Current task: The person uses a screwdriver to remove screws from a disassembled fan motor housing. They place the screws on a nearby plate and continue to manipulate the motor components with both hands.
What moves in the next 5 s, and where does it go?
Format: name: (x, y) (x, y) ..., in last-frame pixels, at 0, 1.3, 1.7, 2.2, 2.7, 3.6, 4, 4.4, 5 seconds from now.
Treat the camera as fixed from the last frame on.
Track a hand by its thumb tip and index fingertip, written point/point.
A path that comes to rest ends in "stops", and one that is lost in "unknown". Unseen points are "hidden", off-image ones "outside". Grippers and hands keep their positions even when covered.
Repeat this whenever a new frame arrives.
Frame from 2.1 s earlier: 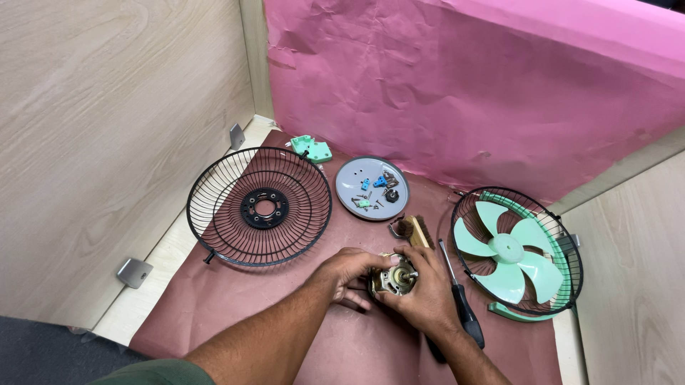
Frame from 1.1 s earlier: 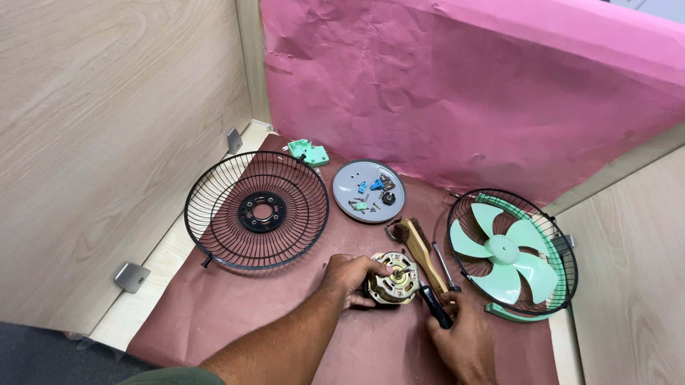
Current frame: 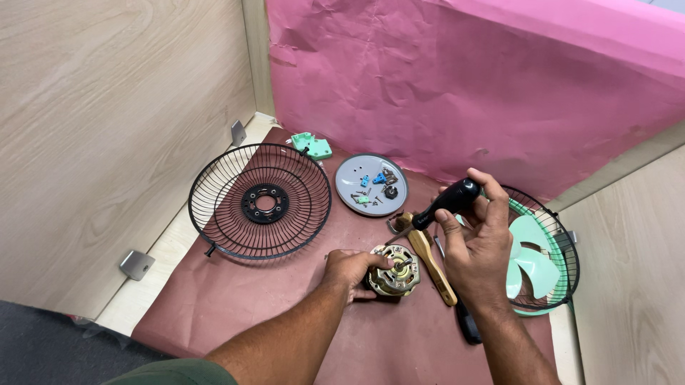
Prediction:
metal fan motor: (393, 272) (394, 275) (396, 273) (395, 272) (392, 272) (389, 266) (382, 262) (380, 268) (398, 275)
black-handled screwdriver: (428, 216) (412, 225) (412, 231) (414, 233) (424, 230) (420, 288) (435, 313) stops
left hand: (391, 264)/(378, 261) (391, 267)/(381, 264) (394, 270)/(377, 263) (393, 268)/(379, 258) (389, 267)/(372, 264) (369, 299)/(359, 283) (369, 296)/(359, 288) (357, 269)/(350, 270) (371, 254)/(368, 257)
right hand: (441, 211)/(470, 173) (419, 225)/(450, 185) (426, 233)/(459, 195) (434, 237)/(465, 200) (448, 233)/(485, 198) (427, 293)/(436, 279) (366, 275)/(374, 230) (377, 278)/(372, 249) (394, 292)/(399, 255)

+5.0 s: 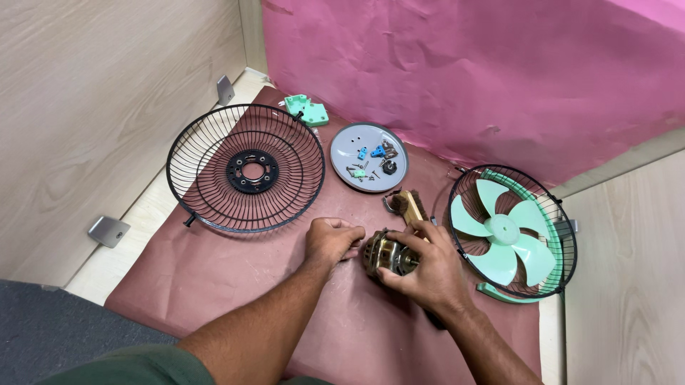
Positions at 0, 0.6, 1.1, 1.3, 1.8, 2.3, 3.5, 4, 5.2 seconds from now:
metal fan motor: (389, 257) (400, 264) (404, 261) (399, 255) (393, 250) (391, 250) stops
black-handled screwdriver: (432, 317) (432, 317) (432, 317) (432, 317) (432, 317) (419, 282) (477, 230) (403, 213) (396, 208)
left hand: (363, 233)/(358, 236) (384, 238)/(374, 217) (401, 256)/(381, 216) (415, 263)/(378, 219) (397, 249)/(368, 218) (389, 244)/(364, 220) (383, 238)/(363, 223) (385, 238)/(367, 223) (384, 239)/(360, 219)
right hand: (384, 275)/(392, 237) (396, 283)/(406, 244) (393, 276)/(407, 239) (394, 273)/(402, 236) (382, 272)/(392, 221) (429, 292)/(446, 275) (486, 205)/(522, 166) (421, 200)/(438, 150) (410, 195)/(428, 144)

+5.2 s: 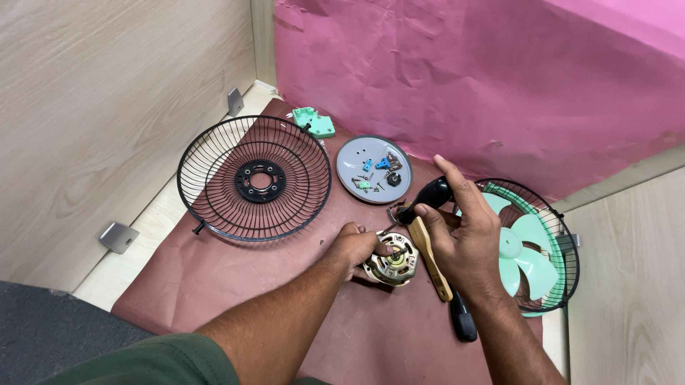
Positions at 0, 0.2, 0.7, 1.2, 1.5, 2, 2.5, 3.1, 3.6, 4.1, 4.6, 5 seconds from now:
left hand: (389, 250)/(365, 230) (388, 250)/(366, 230) (388, 249)/(367, 231) (388, 249)/(369, 232) (387, 249)/(368, 233) (386, 248)/(371, 236) (388, 249)/(380, 242) (387, 250)/(378, 240) (385, 250)/(377, 239) (385, 248)/(372, 237) (385, 250)/(369, 237) (386, 250)/(375, 240)
right hand: (417, 205)/(434, 157) (411, 206)/(429, 161) (421, 199)/(451, 170) (408, 206)/(423, 161) (397, 205)/(420, 166) (412, 197)/(423, 160) (418, 196)/(421, 155) (417, 196)/(422, 152) (412, 199)/(416, 151) (411, 194)/(417, 153) (412, 194)/(418, 153) (409, 198)/(420, 158)

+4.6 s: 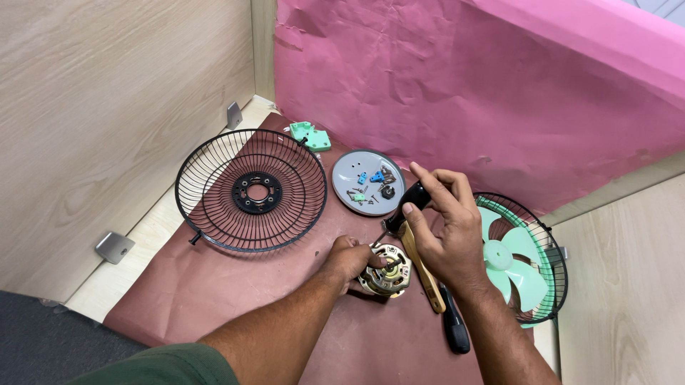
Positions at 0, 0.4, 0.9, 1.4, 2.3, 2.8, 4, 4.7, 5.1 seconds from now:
black-handled screwdriver: (396, 220) (400, 222) (399, 222) (397, 222) (394, 222) (392, 223) (388, 226) (392, 234) (394, 233)
right hand: (407, 205)/(412, 167) (404, 209)/(414, 172) (400, 211)/(410, 173) (396, 213)/(406, 171) (397, 216)/(398, 172) (392, 220)/(391, 175) (387, 224)/(391, 179) (395, 231)/(410, 183) (392, 224)/(407, 183)

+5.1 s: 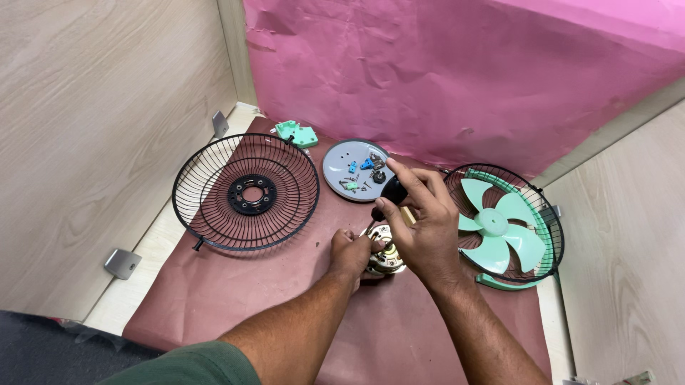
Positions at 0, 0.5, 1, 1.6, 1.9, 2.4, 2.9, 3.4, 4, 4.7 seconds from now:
right hand: (378, 201)/(387, 159) (373, 199)/(374, 155) (374, 198)/(370, 158) (375, 195)/(370, 152) (376, 197)/(374, 159) (373, 197)/(371, 161) (369, 199)/(365, 164) (374, 204)/(368, 161) (373, 204)/(373, 162) (384, 199)/(375, 147)

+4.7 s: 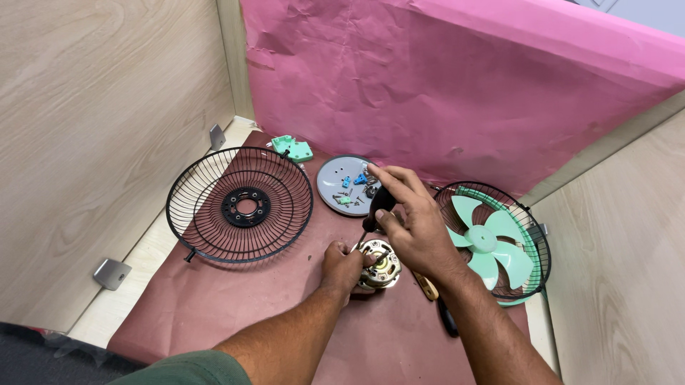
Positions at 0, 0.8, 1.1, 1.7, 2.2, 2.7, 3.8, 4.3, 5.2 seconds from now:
black-handled screwdriver: (371, 221) (369, 224) (368, 226) (364, 230) (367, 233) (369, 233) (357, 225) stops
left hand: (372, 259)/(356, 248) (369, 256)/(355, 250) (371, 257)/(348, 247) (370, 258)/(360, 255) (372, 262)/(351, 255) (367, 252)/(352, 258) (367, 243)/(345, 253) (366, 252)/(352, 257) (364, 252)/(352, 257)
right hand: (379, 214)/(371, 164) (365, 217)/(359, 175) (369, 224)/(357, 175) (363, 226)/(353, 180) (367, 223)/(362, 181) (371, 224)/(365, 184) (351, 220)/(349, 176) (348, 215)/(347, 175) (358, 213)/(352, 175)

